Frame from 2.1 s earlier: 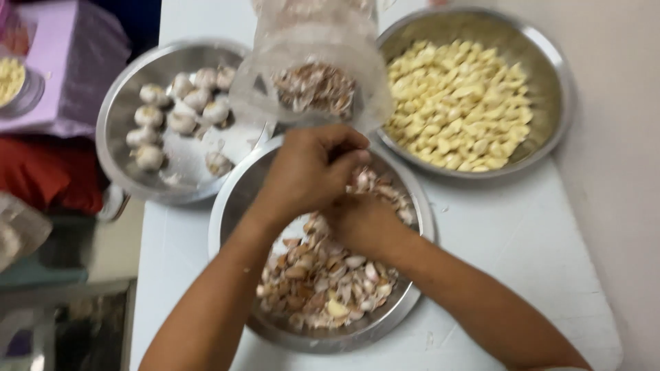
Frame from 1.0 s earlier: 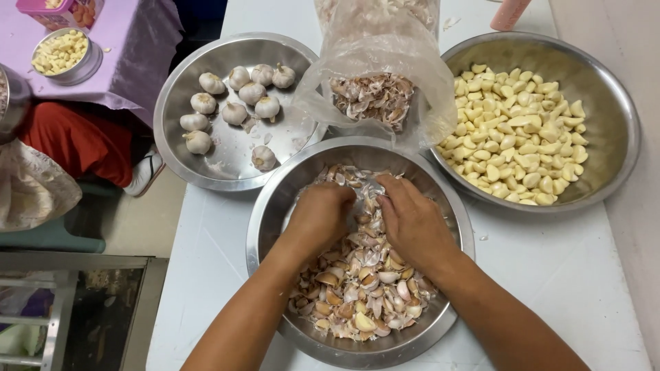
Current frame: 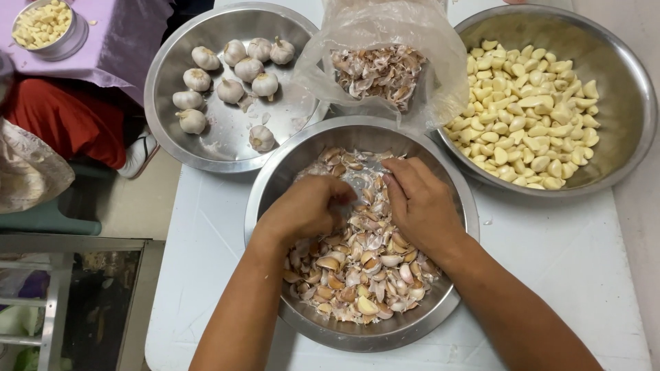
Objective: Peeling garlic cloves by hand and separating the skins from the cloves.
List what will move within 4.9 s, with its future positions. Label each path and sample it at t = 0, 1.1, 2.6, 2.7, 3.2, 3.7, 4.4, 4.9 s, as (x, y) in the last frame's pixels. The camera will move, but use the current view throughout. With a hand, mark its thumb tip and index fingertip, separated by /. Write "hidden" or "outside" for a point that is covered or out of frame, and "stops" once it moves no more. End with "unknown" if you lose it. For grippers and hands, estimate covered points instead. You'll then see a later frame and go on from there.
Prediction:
small garlic clove: hidden (365, 169) (376, 173) (379, 174) (357, 161) (372, 169) (378, 171) (351, 157)
left hand: (342, 224)/(351, 208) (361, 172)/(364, 158) (375, 179)/(378, 168) (376, 180)/(380, 169) (355, 167)/(359, 147) (372, 175)/(371, 161) (377, 179)/(375, 164) (347, 161)/(350, 146)

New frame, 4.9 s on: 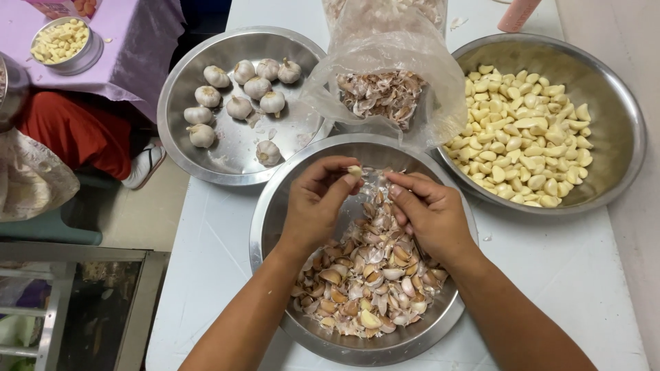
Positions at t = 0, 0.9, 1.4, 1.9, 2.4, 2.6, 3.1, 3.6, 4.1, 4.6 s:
small garlic clove: (355, 172) (379, 191) (366, 186) (371, 193) (370, 194) (369, 198) (371, 197) (359, 189) (370, 192) (364, 187)
left hand: (351, 176)/(355, 162) (371, 191)/(377, 185) (361, 186)/(363, 178) (370, 194)/(364, 167) (368, 195)/(361, 168) (370, 199)/(365, 168) (368, 198)/(361, 168) (357, 197)/(356, 169) (364, 199)/(364, 169) (368, 200)/(366, 176)
right hand: (392, 189)/(388, 173) (393, 195)/(386, 182) (387, 196)/(382, 172) (394, 193)/(387, 176) (385, 198)/(376, 182) (406, 184)/(399, 170) (384, 198)/(374, 183) (394, 188)/(389, 168) (384, 194)/(375, 179) (396, 190)/(390, 179)

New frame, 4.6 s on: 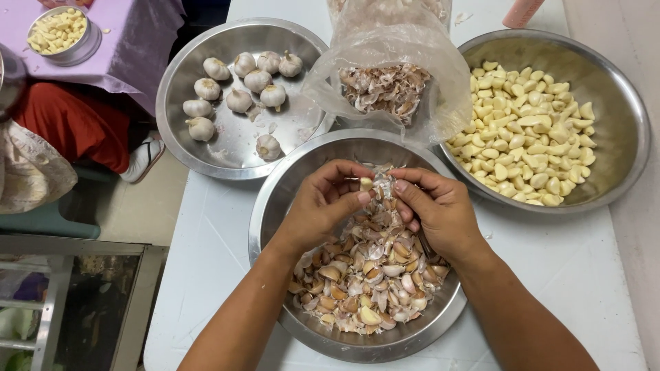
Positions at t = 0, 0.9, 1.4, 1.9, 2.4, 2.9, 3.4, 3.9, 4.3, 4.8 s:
left hand: (371, 197)/(369, 173) (363, 190)/(362, 178) (362, 185)/(366, 180) (361, 189)/(348, 162) (365, 199)/(356, 160) (351, 179)/(359, 163) (351, 172)/(362, 164) (423, 167)/(418, 173) (430, 156)/(431, 152) (339, 188)/(346, 182)
right hand: (399, 187)/(392, 176) (382, 201)/(376, 182) (401, 180)/(394, 171) (390, 195)/(389, 160) (410, 178)/(404, 163) (398, 192)/(397, 183) (392, 199)/(383, 185) (383, 223)/(379, 218) (397, 197)/(391, 191) (403, 190)/(390, 175)

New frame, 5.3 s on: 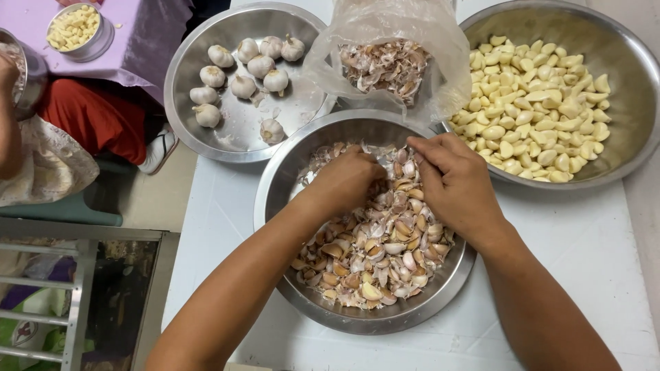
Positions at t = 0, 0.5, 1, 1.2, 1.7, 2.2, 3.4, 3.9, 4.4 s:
plump garlic clove: hidden hidden (374, 168) (376, 169) (370, 165) (373, 165) (369, 164) (377, 170) (358, 164)
left hand: (367, 188)/(379, 183) (375, 191)/(378, 184) (375, 175)/(378, 162) (376, 173)/(375, 159) (371, 170)/(366, 155) (377, 173)/(370, 159) (367, 169)/(363, 157) (374, 178)/(373, 162) (364, 167)/(364, 152)
right hand: (418, 155)/(404, 140) (411, 161)/(399, 142) (388, 174)/(377, 152) (388, 170)/(380, 149) (384, 173)/(376, 149) (388, 178)/(380, 161) (388, 179)/(379, 158) (393, 175)/(384, 160) (397, 162)/(391, 150)

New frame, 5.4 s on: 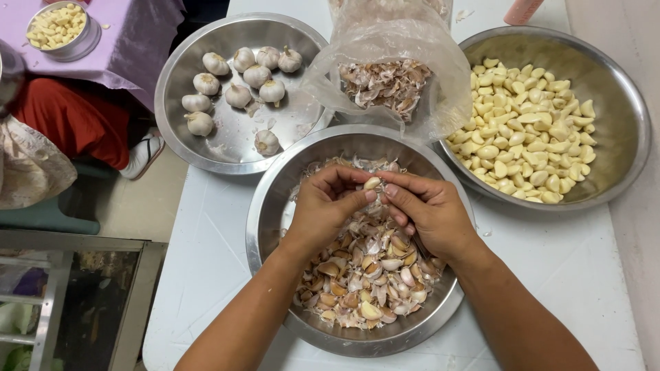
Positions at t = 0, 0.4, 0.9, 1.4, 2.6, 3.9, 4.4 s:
left hand: (378, 195)/(368, 179) (383, 199)/(372, 183) (365, 189)/(361, 163) (370, 187)/(361, 168) (367, 187)/(367, 171) (366, 183)/(371, 173) (366, 184)/(373, 176)
right hand: (389, 191)/(382, 174) (391, 193)/(383, 176) (406, 177)/(394, 163) (382, 202)/(376, 175) (392, 184)/(391, 169) (383, 194)/(376, 173) (394, 185)/(386, 172)

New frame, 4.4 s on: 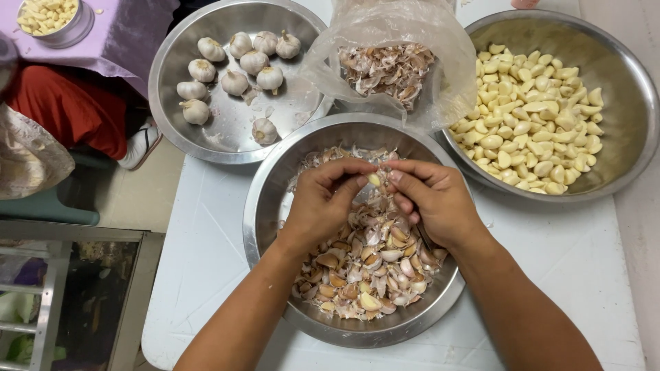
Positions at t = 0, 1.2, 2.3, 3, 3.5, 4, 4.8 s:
plump garlic clove: (374, 179) (376, 169) (371, 178) (373, 179) (352, 162) (365, 171) (371, 178)
left hand: (366, 175)/(374, 166) (344, 176)/(355, 162) (376, 184)/(370, 169) (377, 184)/(373, 163) (355, 167)/(350, 157) (367, 176)/(359, 169) (374, 181)/(366, 173)
right hand: (396, 177)/(387, 162) (393, 180)/(387, 161) (389, 188)/(379, 172) (397, 179)/(386, 168) (402, 173)/(398, 152) (388, 186)/(382, 168) (395, 179)/(386, 163)

